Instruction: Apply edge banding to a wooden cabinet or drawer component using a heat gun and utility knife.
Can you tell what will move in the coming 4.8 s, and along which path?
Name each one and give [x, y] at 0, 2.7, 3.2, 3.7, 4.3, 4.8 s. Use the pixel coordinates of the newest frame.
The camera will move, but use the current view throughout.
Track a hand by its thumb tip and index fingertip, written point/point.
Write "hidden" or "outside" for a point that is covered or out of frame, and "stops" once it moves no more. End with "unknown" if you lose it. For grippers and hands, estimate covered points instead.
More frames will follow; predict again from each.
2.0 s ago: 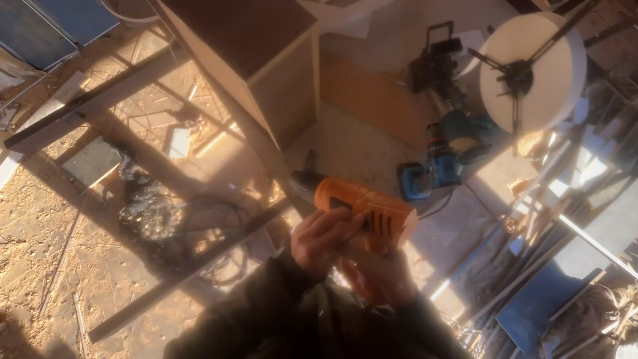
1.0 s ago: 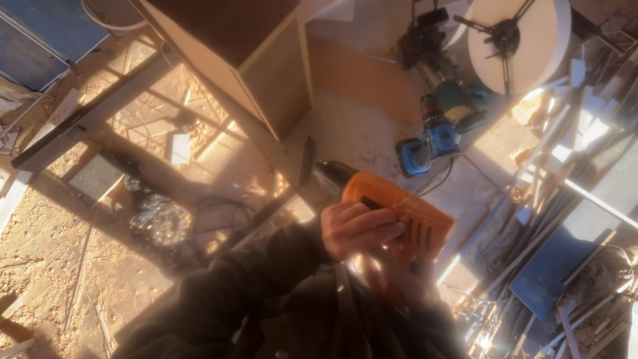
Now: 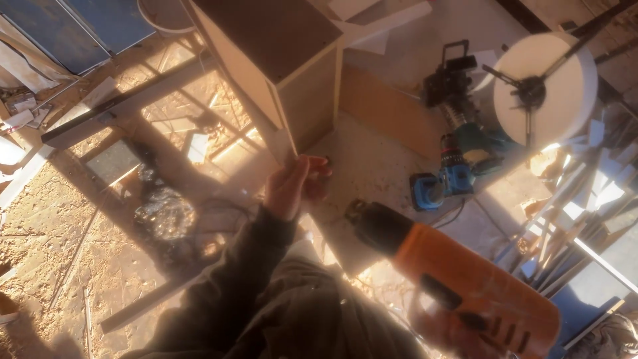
orange heat gun: [464, 279] hidden hidden [480, 21] outside [452, 0]
left hand: [300, 161]/[320, 163] [303, 68]/[306, 50] [304, 69]/[308, 53] [306, 69]/[308, 52] [306, 69]/[308, 52] [306, 74]/[310, 59]

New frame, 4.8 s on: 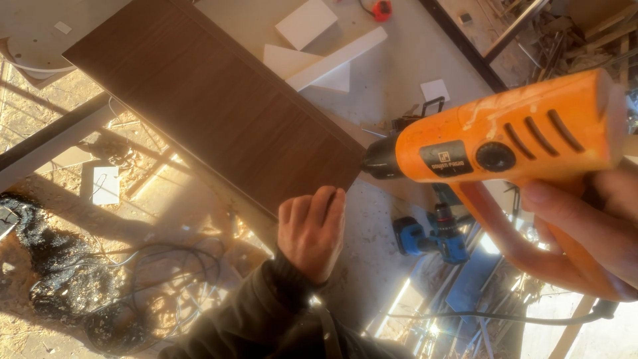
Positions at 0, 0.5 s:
orange heat gun: [498, 138] [477, 121]
right hand: [533, 207]/[538, 211] [518, 182]/[524, 187]

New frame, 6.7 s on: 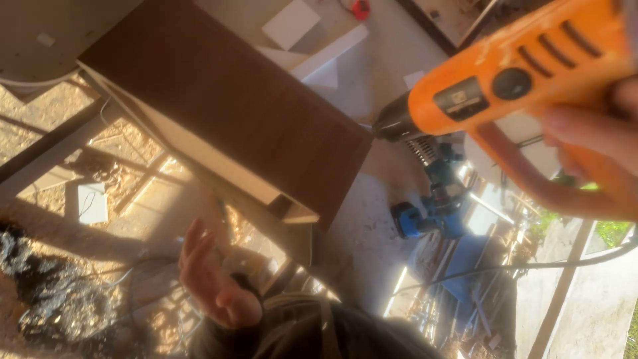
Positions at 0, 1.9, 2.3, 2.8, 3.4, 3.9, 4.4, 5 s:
orange heat gun: [508, 78] [506, 94] [477, 105] [455, 106] [435, 152] [475, 221] [434, 267] [355, 243]
left hand: [216, 296]/[203, 237] [213, 301]/[203, 240] [218, 296]/[207, 237] [216, 295]/[205, 236] [214, 294]/[204, 238] [220, 312]/[204, 247] [364, 204]/[362, 148] [346, 180]/[346, 119]
right hand: [549, 127]/[543, 125] [556, 144]/[555, 142] [518, 151]/[521, 150] [496, 151]/[503, 151] [482, 205]/[467, 173] [532, 258]/[516, 233] [449, 349]/[447, 309] [373, 274]/[369, 260]

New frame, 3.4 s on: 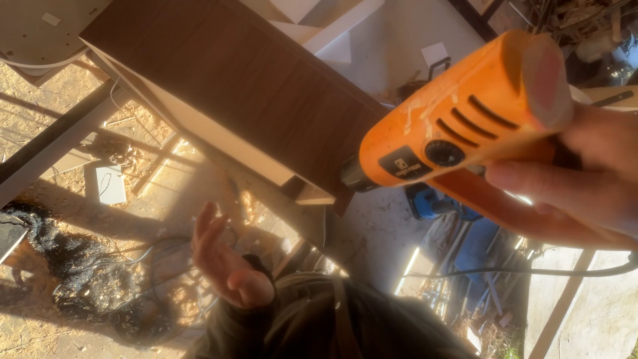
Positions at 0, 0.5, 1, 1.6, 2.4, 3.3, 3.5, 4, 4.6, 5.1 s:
orange heat gun: [459, 128] [498, 202] [452, 249] [368, 223] [378, 220] stops
left hand: [227, 277]/[216, 220] [234, 295]/[216, 230] [381, 184]/[379, 124] [361, 160]/[361, 93] [307, 55]/outside [291, 51]/outside [293, 56]/outside [295, 59]/outside [251, 39]/[222, 4] [234, 39]/outside
right hand: [511, 185]/[495, 150] [562, 242]/[543, 214] [466, 332]/[465, 292] [386, 255]/[382, 240] [389, 114]/[390, 87] [383, 118]/[378, 98] [378, 127]/[393, 103] [345, 210]/[360, 164] [312, 120]/[304, 65] [278, 203]/[258, 150]

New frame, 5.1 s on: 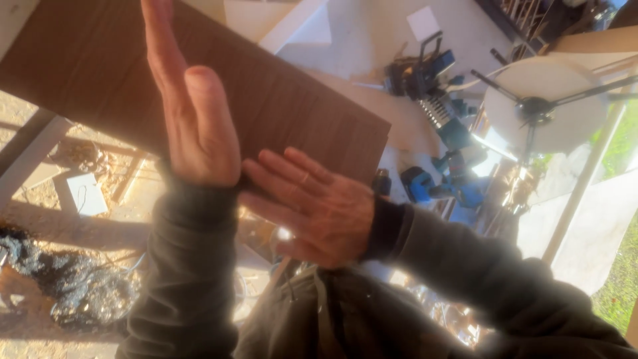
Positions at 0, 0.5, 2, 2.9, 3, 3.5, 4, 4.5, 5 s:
left hand: [196, 82]/[155, 19] [180, 70]/outside [195, 59]/outside [203, 62]/[162, 3] [205, 62]/[163, 3] [138, 82]/[117, 17] [146, 70]/[128, 7] [174, 68]/[146, 6] [188, 71]/[155, 12]
right hand: [274, 248]/[243, 196] [324, 136]/[312, 56] [328, 193]/[355, 222] [309, 220]/[314, 230] [318, 205]/[311, 206] [282, 197]/[259, 128] [276, 219]/[243, 157] [283, 210]/[260, 142] [292, 195]/[270, 135]

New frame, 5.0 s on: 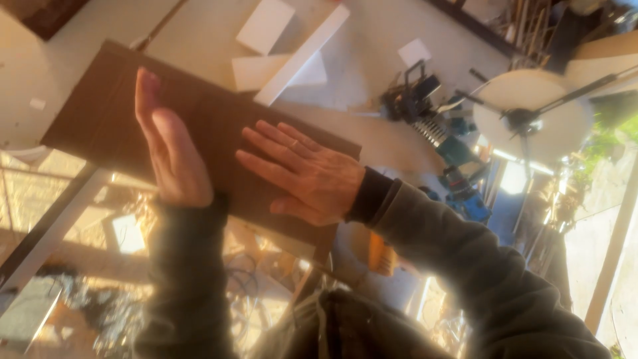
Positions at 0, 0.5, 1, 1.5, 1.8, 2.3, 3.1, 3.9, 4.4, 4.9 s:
dark utility knife: hidden hidden [328, 235] [355, 234] [395, 258] [327, 253] [331, 257] [372, 271] [326, 254] [323, 248]
left hand: [159, 111]/[147, 71] [239, 175]/[209, 131] [203, 122]/[183, 83] [179, 116]/[183, 73] [295, 144]/[276, 109] [303, 143]/[257, 89] [304, 143]/[258, 86] [303, 140]/[261, 82] [294, 138]/[253, 83] [296, 136]/[253, 83]
right hand: [270, 210]/[242, 158] [269, 282]/[241, 229] [316, 245]/[330, 223] [351, 240]/[352, 243] [403, 273]/[396, 242] [338, 266]/[324, 234] [353, 277]/[331, 245] [411, 282]/[373, 250] [346, 270]/[326, 239] [344, 267]/[324, 237]

